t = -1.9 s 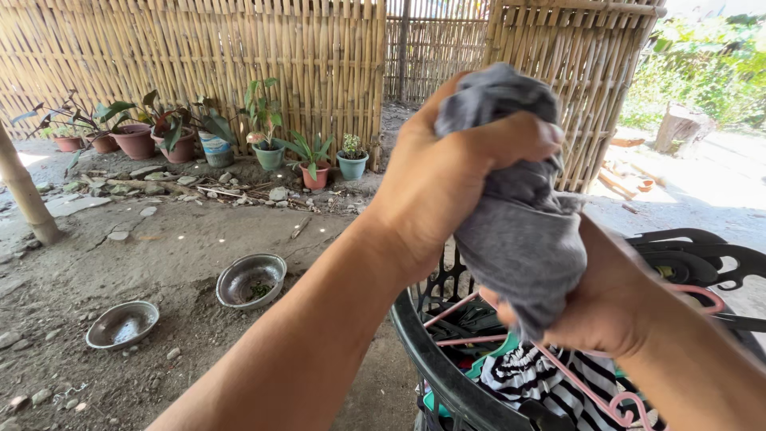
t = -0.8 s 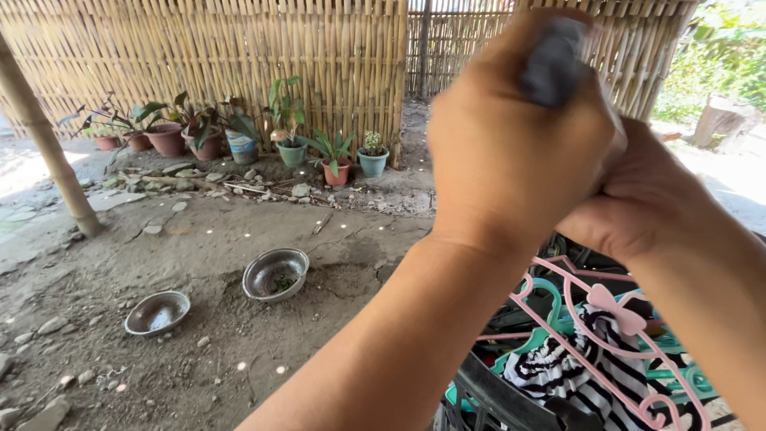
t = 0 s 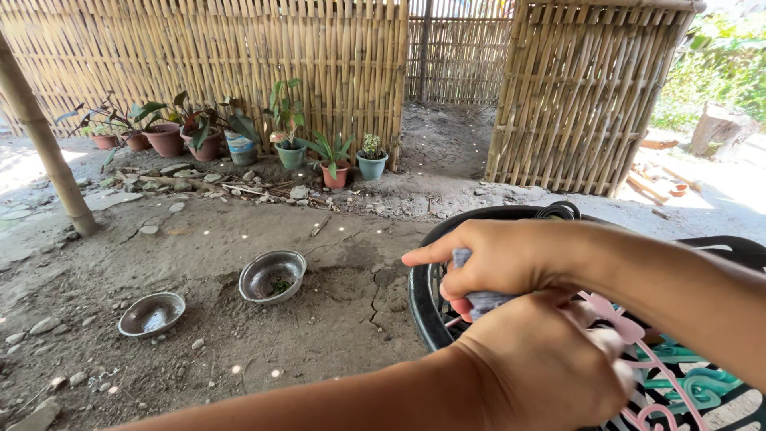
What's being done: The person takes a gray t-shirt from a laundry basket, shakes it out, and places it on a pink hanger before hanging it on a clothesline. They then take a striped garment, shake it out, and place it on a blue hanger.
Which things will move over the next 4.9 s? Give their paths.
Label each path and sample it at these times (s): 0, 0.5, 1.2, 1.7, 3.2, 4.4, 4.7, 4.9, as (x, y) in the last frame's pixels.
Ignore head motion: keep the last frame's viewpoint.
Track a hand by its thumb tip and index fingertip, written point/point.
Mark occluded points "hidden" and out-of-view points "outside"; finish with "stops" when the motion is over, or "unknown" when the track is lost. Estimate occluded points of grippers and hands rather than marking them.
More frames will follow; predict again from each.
gray t-shirt: (488, 299) (457, 278) (431, 246) (442, 234) (424, 257) (408, 231) (423, 262) (433, 256)
left hand: (586, 393)/(594, 368) (527, 360)/(549, 348) (409, 199)/(403, 243) (361, 211)/(356, 205) (425, 99)/(414, 91) (236, 80)/(260, 101) (408, 85)/(401, 91) (438, 80)/(404, 97)
right hand: (449, 297)/(402, 267) (434, 272)/(417, 268) (504, 185)/(492, 182) (581, 137)/(572, 131) (427, 170)/(419, 198) (561, 137)/(551, 147) (469, 140)/(469, 128) (426, 136)/(419, 160)

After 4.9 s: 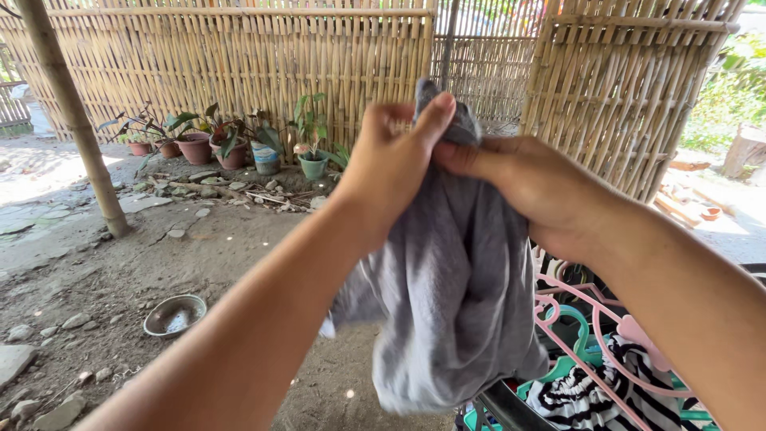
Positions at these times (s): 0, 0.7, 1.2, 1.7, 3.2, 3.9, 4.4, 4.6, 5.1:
gray t-shirt: (449, 269) (445, 233) (477, 272) (498, 210) (377, 290) (438, 268) (410, 268) (409, 268) (471, 309)
left hand: (458, 98)/(424, 113) (296, 184)/(312, 189) (461, 159)/(445, 145) (390, 164)/(403, 176) (345, 208)/(340, 188) (412, 234)/(401, 226) (314, 135)/(340, 150) (321, 113)/(330, 133) (465, 217)/(437, 205)
right hand: (445, 152)/(437, 175) (597, 124)/(601, 125) (425, 213)/(423, 185) (550, 64)/(528, 63) (520, 189)/(512, 185) (431, 152)/(428, 158) (461, 160)/(454, 174) (464, 173)/(461, 180) (439, 175)/(434, 188)

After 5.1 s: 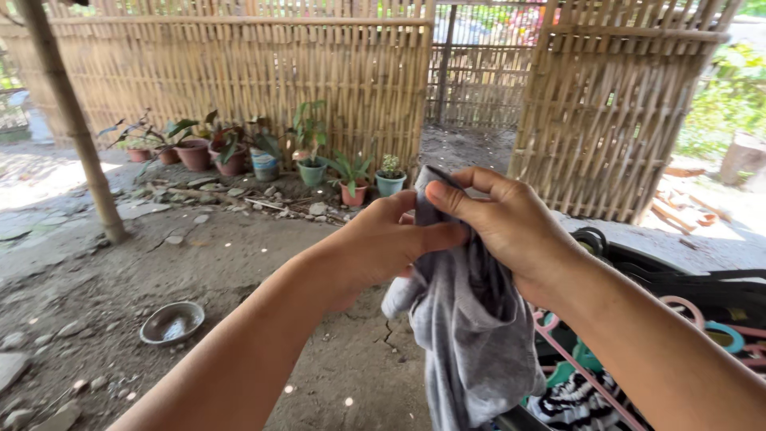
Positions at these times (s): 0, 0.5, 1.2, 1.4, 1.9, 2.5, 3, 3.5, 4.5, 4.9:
gray t-shirt: (469, 317) (471, 305) (469, 308) (476, 302) (379, 235) (475, 288) (453, 293) (517, 277) (488, 296) (488, 269)
left hand: (463, 227)/(435, 214) (404, 181)/(415, 200) (405, 213)/(422, 212) (422, 225)/(379, 225) (380, 132)/(402, 161) (300, 168)/(311, 199) (428, 128)/(452, 152) (570, 320)/(560, 331) (485, 149)/(493, 173) (560, 306)/(477, 306)
right hand: (438, 186)/(433, 198) (549, 236)/(541, 234) (591, 216)/(583, 222) (520, 205)/(500, 219) (447, 273)/(443, 261) (565, 166)/(556, 181) (514, 195)/(499, 175) (530, 123)/(514, 164) (510, 202)/(501, 201) (497, 137)/(481, 126)

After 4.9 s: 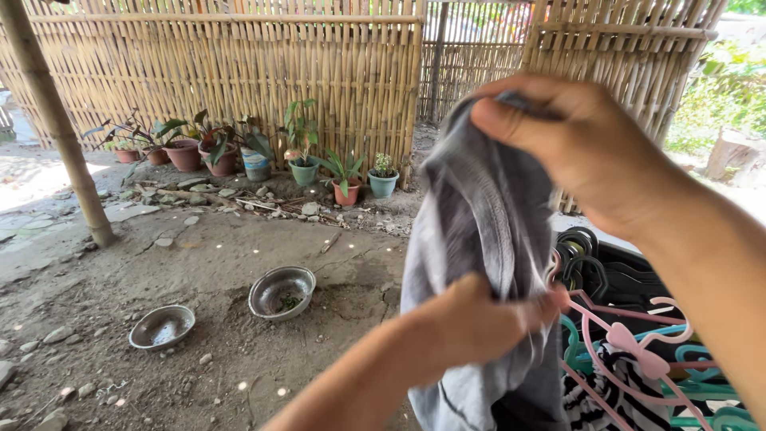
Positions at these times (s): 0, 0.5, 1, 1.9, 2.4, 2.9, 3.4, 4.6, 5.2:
gray t-shirt: (485, 263) (401, 251) (470, 249) (469, 301) (463, 257) (438, 260) (510, 225) (439, 273) (549, 287)
left hand: (558, 301)/(473, 301) (419, 86)/(435, 125) (318, 121)/(341, 154) (523, 199)/(505, 199) (399, 176)/(399, 197) (434, 83)/(470, 119) (586, 269)/(516, 250) (437, 124)/(444, 146) (479, 258)/(469, 243)
right hand: (493, 127)/(477, 116) (494, 225)/(481, 222) (596, 143)/(577, 144) (485, 138)/(470, 135) (612, 122)/(590, 130) (548, 135)/(514, 137) (549, 52)/(534, 45) (492, 205)/(482, 181) (646, 132)/(627, 158)

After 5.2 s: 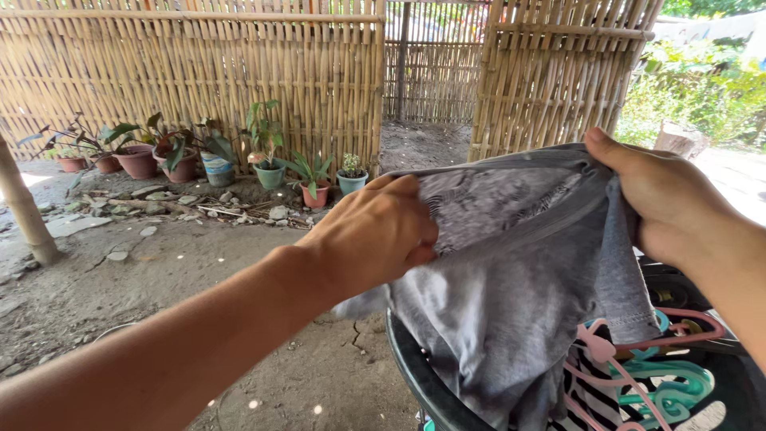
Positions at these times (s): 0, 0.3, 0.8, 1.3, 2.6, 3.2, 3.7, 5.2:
gray t-shirt: (509, 281) (514, 289) (468, 307) (441, 245) (401, 227) (421, 340) (458, 114) (348, 272)
left hand: (441, 257)/(431, 243) (385, 224)/(398, 220) (421, 180)/(403, 164) (407, 106)/(429, 127) (366, 129)/(381, 109) (390, 204)/(417, 208) (444, 119)/(481, 121) (329, 182)/(304, 183)
right hand: (590, 130)/(575, 156) (617, 161)/(600, 182) (549, 252)/(508, 262) (486, 306)/(471, 304) (452, 266)/(412, 283) (354, 381)/(347, 317) (447, 160)/(427, 179) (360, 245)/(338, 213)

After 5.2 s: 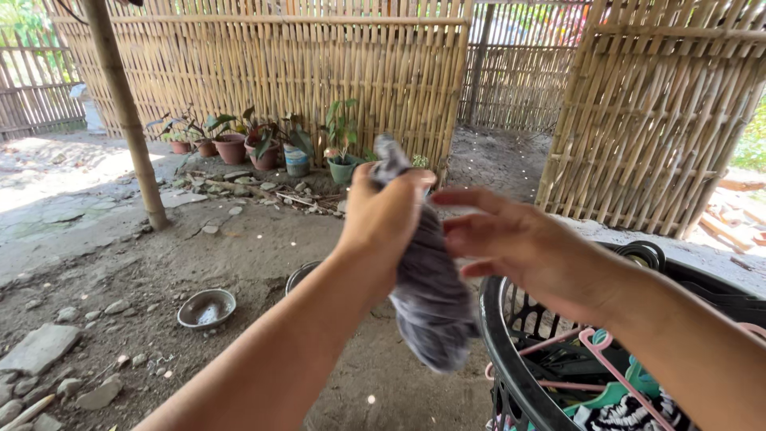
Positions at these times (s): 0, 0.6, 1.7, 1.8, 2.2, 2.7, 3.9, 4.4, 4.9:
gray t-shirt: (425, 269) (433, 276) (447, 323) (448, 326) (439, 296) (432, 299) (460, 329) (454, 280) (449, 292)
left hand: (419, 179)/(390, 179) (410, 234)/(388, 203) (426, 169)/(456, 197) (401, 166)/(450, 204) (366, 242)/(367, 239) (307, 179)/(306, 197) (482, 204)/(501, 242) (383, 175)/(386, 209) (443, 128)/(475, 163)
right hand: (448, 242)/(425, 210) (518, 184)/(525, 191) (469, 190)/(462, 194) (435, 246)/(453, 193) (516, 231)/(496, 226) (518, 231)/(501, 249) (481, 177)/(467, 165) (605, 193)/(584, 222) (503, 203)/(488, 219)

